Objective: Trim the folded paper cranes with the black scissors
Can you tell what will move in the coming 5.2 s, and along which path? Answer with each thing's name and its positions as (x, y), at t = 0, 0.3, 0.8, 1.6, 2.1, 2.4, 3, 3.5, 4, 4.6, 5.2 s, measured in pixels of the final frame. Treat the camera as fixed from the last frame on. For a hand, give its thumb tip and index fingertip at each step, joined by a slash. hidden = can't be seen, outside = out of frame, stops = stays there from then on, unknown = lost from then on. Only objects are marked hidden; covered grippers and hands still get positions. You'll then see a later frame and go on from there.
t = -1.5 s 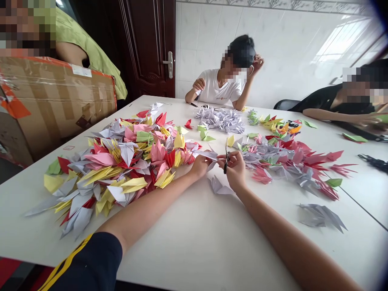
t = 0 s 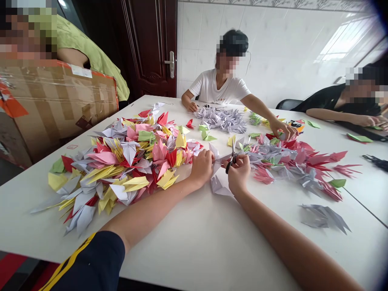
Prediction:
black scissors: (232, 158) (234, 158) (231, 157) (229, 157) (236, 157) (234, 155) (237, 154) (234, 156) (233, 156) (223, 160) (222, 161)
lavender folded paper crane: (215, 158) (215, 157) (215, 156) (216, 160) (217, 149) (216, 150) (227, 144) (128, 128) hidden hidden hidden
lavender folded paper crane: (221, 186) (221, 186) (221, 186) (221, 186) (221, 186) (221, 186) (221, 186) (221, 186) (221, 187) (211, 167) (213, 164)
left hand: (210, 161)/(213, 161) (209, 161)/(214, 162) (214, 158)/(215, 158) (210, 159)/(212, 160) (212, 151)/(209, 146) (227, 167)/(218, 146) (222, 154)/(227, 157) (135, 130)/(131, 122) (220, 209)/(227, 194) (211, 181)/(213, 175) (214, 166)/(214, 162)
right hand: (223, 161)/(236, 161) (224, 161)/(236, 161) (223, 160)/(236, 160) (221, 161)/(233, 160) (227, 159)/(238, 158) (224, 160)/(236, 158) (223, 158)/(231, 160) (221, 160)/(230, 161) (221, 159)/(230, 161) (214, 166)/(225, 162) (214, 165)/(227, 161)

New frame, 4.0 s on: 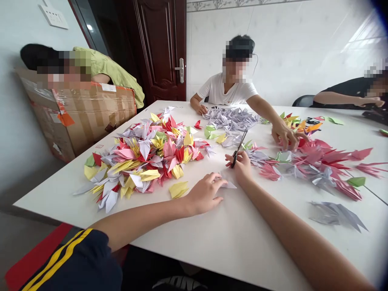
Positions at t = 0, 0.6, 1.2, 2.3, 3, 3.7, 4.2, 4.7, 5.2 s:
black scissors: (237, 152) (228, 156) (226, 156) (229, 154) (225, 168) stops
lavender folded paper crane: (227, 182) (217, 163) (220, 161) (215, 156) stops
left hand: (224, 199)/(230, 186) (217, 175)/(218, 170) (219, 162)/(219, 157) (214, 154)/(213, 155) (213, 155)/(210, 157) (209, 156)/(213, 153) (210, 155)/(211, 152) (208, 157)/(212, 149) (209, 156)/(212, 148)
right hand: (226, 155)/(235, 157) (219, 161)/(230, 157) (219, 159)/(231, 157) (219, 157)/(231, 162) (217, 170)/(231, 176) (221, 175)/(239, 178) stops

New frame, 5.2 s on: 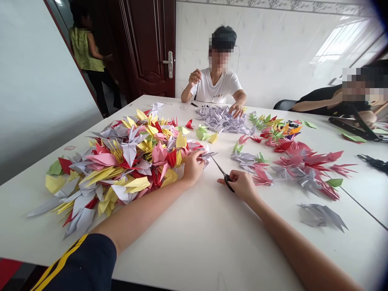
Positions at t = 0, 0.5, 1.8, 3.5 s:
black scissors: (224, 175) (225, 175) (225, 171) (255, 165)
right hand: (217, 180)/(235, 183) (217, 179)/(234, 183) (223, 178)/(233, 177) (245, 163)/(257, 173)

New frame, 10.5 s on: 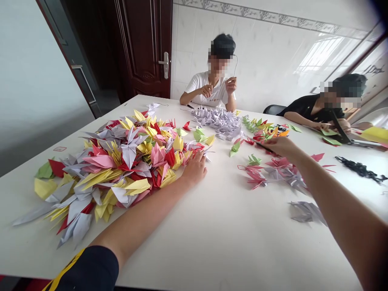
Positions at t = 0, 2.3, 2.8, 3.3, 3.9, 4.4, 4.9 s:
black scissors: (266, 148) (289, 168) (281, 175) (309, 172) (280, 175) (277, 171) (267, 172)
small lavender paper crane: hidden hidden hidden (267, 158) (267, 160) (238, 160) (232, 161)
bunch of pink and lavender paper cranes: (281, 172) (287, 169) (289, 166) (292, 166) (293, 162) stops
right hand: (255, 145)/(265, 152) (289, 170)/(296, 168) (277, 176)/(283, 180) (304, 171)/(312, 176) (275, 174)/(287, 185) (273, 168)/(282, 177) (263, 173)/(270, 179)

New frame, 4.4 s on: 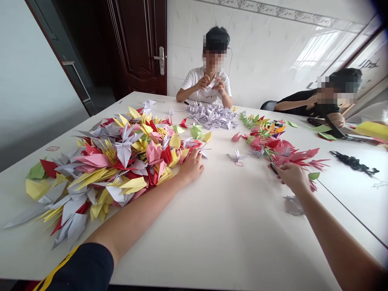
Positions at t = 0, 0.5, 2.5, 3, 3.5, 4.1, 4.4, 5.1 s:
black scissors: (273, 167) (263, 168) hidden (274, 191) (272, 191) (248, 146) hidden hidden
small lavender paper crane: (235, 157) (229, 158) hidden (241, 182) (243, 183) hidden hidden hidden
right hand: (270, 164)/(278, 173) (259, 169)/(266, 174) unknown

